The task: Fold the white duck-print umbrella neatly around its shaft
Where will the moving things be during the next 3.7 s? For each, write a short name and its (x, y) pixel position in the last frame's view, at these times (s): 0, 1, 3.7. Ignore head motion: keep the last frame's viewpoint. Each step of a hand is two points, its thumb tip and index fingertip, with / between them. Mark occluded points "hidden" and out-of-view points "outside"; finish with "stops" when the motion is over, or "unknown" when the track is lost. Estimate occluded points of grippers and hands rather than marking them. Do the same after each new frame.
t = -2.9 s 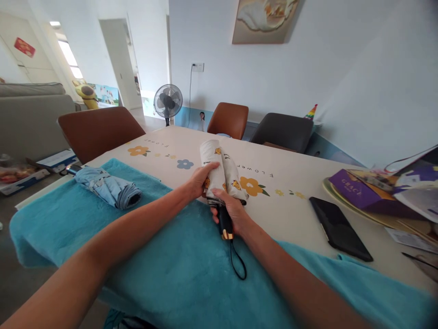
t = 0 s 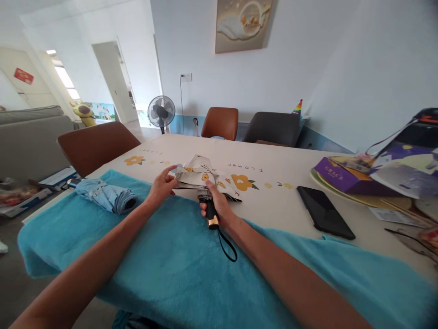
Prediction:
white duck-print umbrella: (205, 186) (205, 186) (197, 177)
left hand: (180, 181)/(179, 167) (210, 177)/(206, 163) (196, 172)/(194, 173)
right hand: (205, 181)/(202, 195) (197, 196)/(198, 198) (192, 192)/(195, 202)

